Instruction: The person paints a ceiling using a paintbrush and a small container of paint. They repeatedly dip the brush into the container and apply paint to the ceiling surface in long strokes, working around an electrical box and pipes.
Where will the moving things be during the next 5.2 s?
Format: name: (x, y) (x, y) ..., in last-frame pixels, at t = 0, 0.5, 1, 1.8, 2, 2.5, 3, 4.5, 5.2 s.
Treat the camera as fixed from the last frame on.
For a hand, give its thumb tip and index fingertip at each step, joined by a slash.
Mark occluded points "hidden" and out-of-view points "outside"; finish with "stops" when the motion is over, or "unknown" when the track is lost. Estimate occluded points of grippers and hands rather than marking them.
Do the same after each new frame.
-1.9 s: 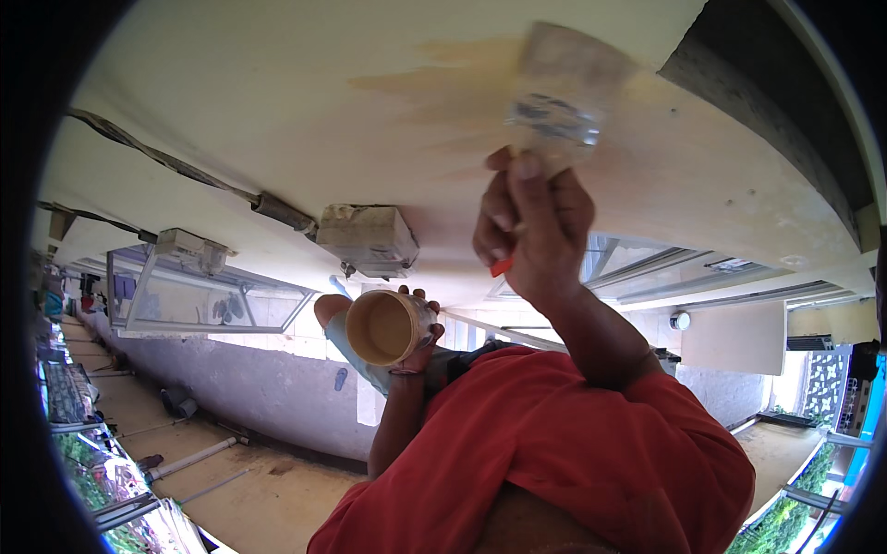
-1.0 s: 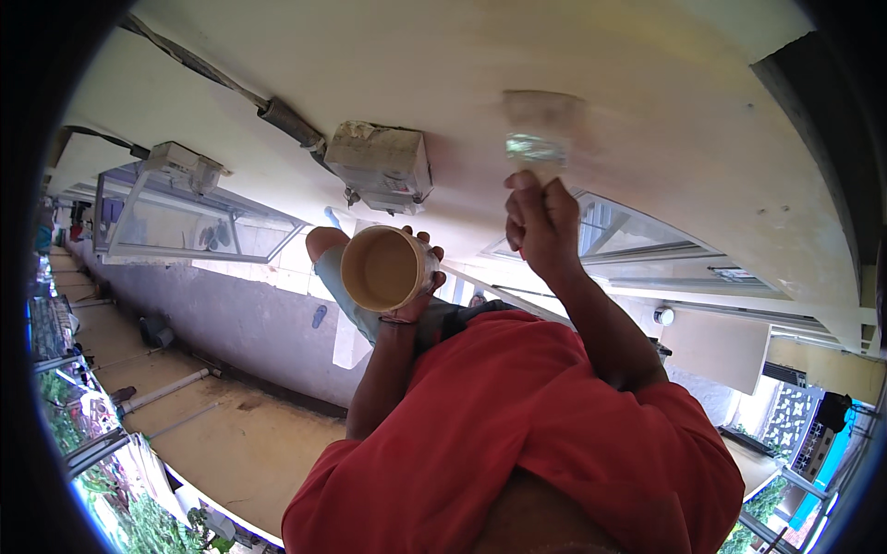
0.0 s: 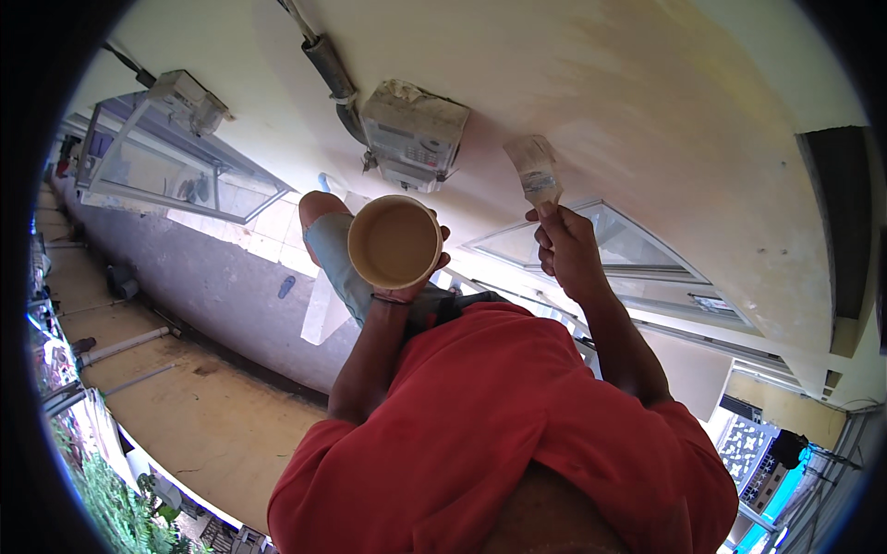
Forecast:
wooden paintbrush with orange tip: (539, 183) (560, 187) (626, 177) (591, 317) (572, 301) (551, 264) (558, 261) (476, 238) (490, 229)
small plastic paint container: (395, 244) (388, 246) (382, 250) (364, 309) (367, 307) (405, 281) (426, 265) (458, 245) (459, 243)
left hand: (367, 224)/(413, 206) (362, 227)/(409, 204) (361, 230)/(409, 207) (343, 286)/(384, 248) (346, 283)/(387, 246) (366, 254)/(423, 227) (386, 248)/(427, 229) (407, 231)/(442, 218) (409, 228)/(444, 215)
right hand: (544, 206)/(527, 219) (565, 211)/(548, 225) (624, 209)/(595, 212) (594, 336)/(604, 336) (578, 319)/(587, 317) (560, 302)/(564, 285) (609, 374)/(574, 275) (490, 244)/(490, 229) (514, 230)/(516, 213)

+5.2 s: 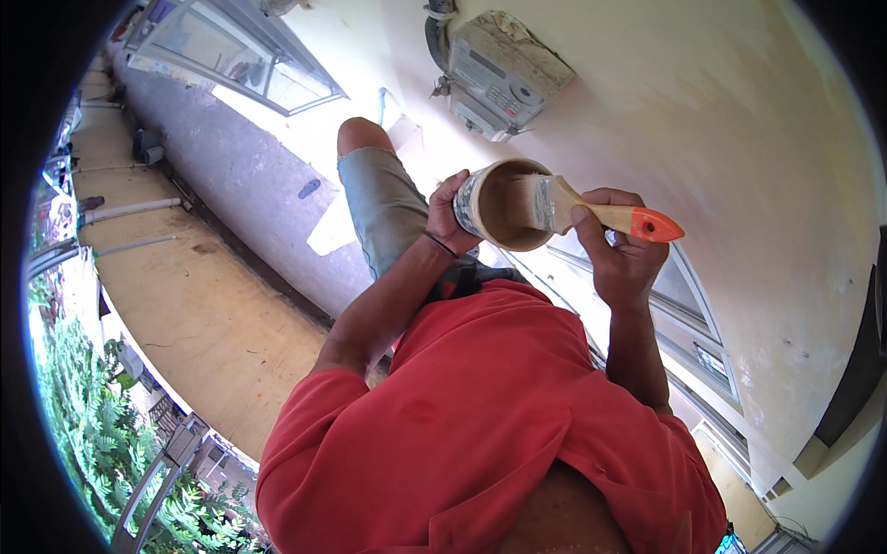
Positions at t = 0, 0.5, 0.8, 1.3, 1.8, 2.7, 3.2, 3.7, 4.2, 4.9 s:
wooden paintbrush with orange tip: (552, 205) (542, 206) (579, 208) (568, 218) (565, 235) (694, 129) (728, 97) (737, 152) (660, 150) (789, 99)
small plastic paint container: (506, 205) (509, 207) (503, 200) (502, 203) (499, 205) (499, 192) (496, 189) (490, 190) (491, 193) (495, 184)
left hand: (460, 171)/(501, 171) (463, 171)/(502, 172) (456, 168)/(499, 166) (458, 170)/(497, 168) (449, 169)/(495, 168) (449, 161)/(493, 156) (448, 160)/(489, 154) (447, 162)/(485, 153) (450, 164)/(486, 156) (455, 159)/(493, 151)
right hand: (576, 216)/(585, 200) (547, 217)/(555, 202) (622, 215)/(626, 202) (642, 236)/(628, 219) (598, 294)/(592, 273) (678, 194)/(682, 165) (682, 171)/(692, 138) (695, 215)/(707, 187) (644, 205)/(650, 184) (758, 177)/(743, 146)

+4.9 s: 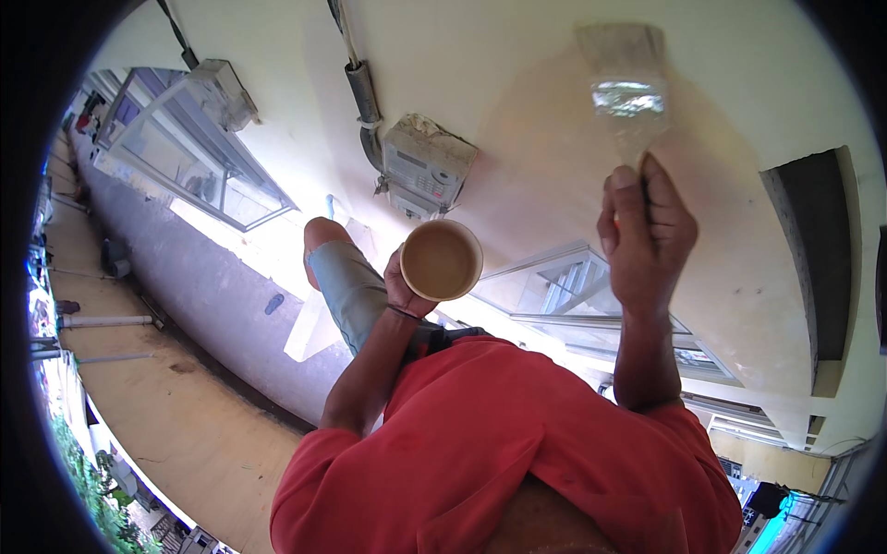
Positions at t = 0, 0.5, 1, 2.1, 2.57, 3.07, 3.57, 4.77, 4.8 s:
wooden paintbrush with orange tip: (628, 100) (550, 155) (510, 206) (641, 249) (657, 252) (645, 228) (633, 213) (583, 189) (610, 175)
small plastic paint container: (441, 260) (442, 264) (432, 267) (442, 313) (444, 300) (435, 297) (417, 294) stops
left hand: (403, 247)/(433, 233) (400, 246)/(429, 233) (391, 251)/(432, 239) (409, 279)/(464, 280) (422, 270)/(485, 273) (409, 268)/(475, 267) (391, 268)/(454, 264) (383, 270)/(444, 256) (380, 270)/(442, 255)
right hand: (622, 171)/(606, 155) (553, 212)/(553, 190) (525, 243)/(524, 224) (628, 295)/(633, 275) (624, 298)/(637, 277) (621, 278)/(625, 257) (611, 266)/(616, 247) (585, 248)/(586, 230) (602, 240)/(603, 218)

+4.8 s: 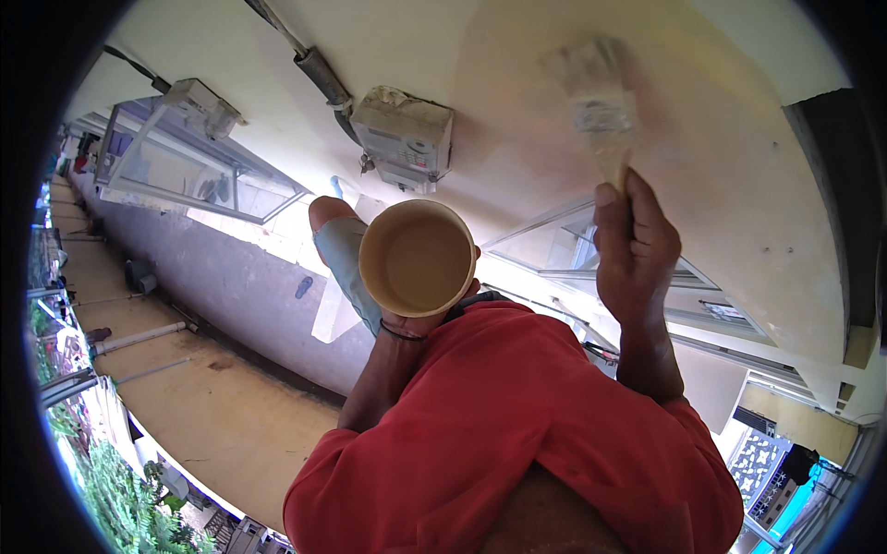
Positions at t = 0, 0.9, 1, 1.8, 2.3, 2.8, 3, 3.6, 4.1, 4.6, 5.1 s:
wooden paintbrush with orange tip: (604, 115) (485, 179) (482, 183) (482, 198) (487, 193) (517, 171) (503, 196) (524, 194) (533, 194) (552, 214) (535, 227)
small plastic paint container: (417, 259) (399, 262) (394, 269) (394, 269) (389, 272) (388, 268) (395, 260) (392, 264) (390, 261) (407, 259) (404, 259)
left hand: (376, 245)/(439, 221) (377, 250)/(427, 231) (369, 254)/(414, 232) (375, 255)/(413, 232) (369, 255)/(407, 230) (365, 255)/(412, 230) (370, 250)/(422, 226) (373, 255)/(419, 234) (385, 247)/(423, 231) (398, 247)/(439, 233) (393, 246)/(436, 232)
right hand: (602, 191)/(603, 165) (492, 206)/(497, 218) (490, 208)/(492, 223) (488, 218)/(490, 234) (491, 218)/(488, 234) (525, 208)/(515, 225) (512, 220)/(507, 238) (529, 224)/(521, 242) (540, 230)/(531, 248) (561, 249)/(556, 251) (530, 244)/(524, 256)

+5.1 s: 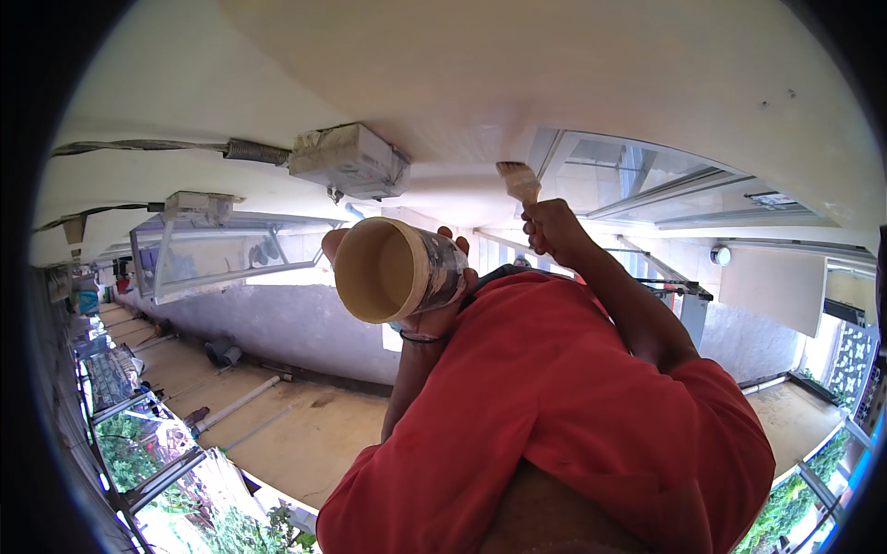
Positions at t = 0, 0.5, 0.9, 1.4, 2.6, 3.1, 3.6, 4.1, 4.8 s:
wooden paintbrush with orange tip: (523, 186) (531, 175) (487, 106) (476, 180) (479, 142) (506, 168) (543, 176) (559, 150) (620, 109)
left hand: (383, 262)/(414, 234) (382, 261)/(413, 233) (372, 265)/(406, 233) (365, 273)/(392, 241) (368, 271)/(393, 240) (372, 264)/(400, 233) (377, 258)/(407, 228) (383, 256)/(414, 227) (377, 256)/(403, 227)
right hand: (525, 204)/(525, 219) (540, 193)/(535, 217) (533, 135)/(503, 172) (485, 199)/(487, 221) (498, 176)/(499, 203) (515, 191)/(521, 217) (550, 198)/(552, 231) (563, 176)/(556, 210) (599, 127)/(565, 148)

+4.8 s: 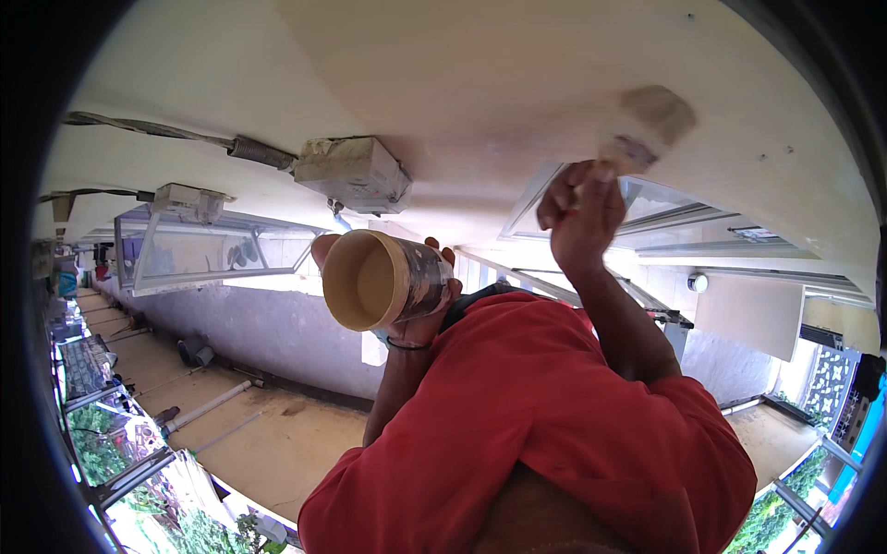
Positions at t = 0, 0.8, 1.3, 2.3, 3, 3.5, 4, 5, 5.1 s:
wooden paintbrush with orange tip: (629, 150) (490, 203) (467, 177) (502, 226) (485, 235) (416, 253) (420, 250) (473, 236) (480, 238)
small plastic paint container: (381, 280) (371, 287) (373, 289) (403, 270) (424, 260) (444, 257) stops
left hand: (375, 271)/(403, 243) (361, 275)/(384, 247) (362, 281)/(381, 251) (372, 276)/(413, 243) (391, 267)/(425, 237) (398, 258)/(425, 231) (403, 256)/(426, 233) (400, 261)/(424, 239) (403, 259)/(426, 240)
right hand: (608, 165)/(573, 181) (491, 215)/(497, 234) (467, 200)/(481, 200) (519, 272)/(503, 234) (534, 218)/(537, 191) (426, 257)/(426, 242) (427, 256)/(425, 243) (542, 196)/(523, 199) (552, 200)/(536, 202)

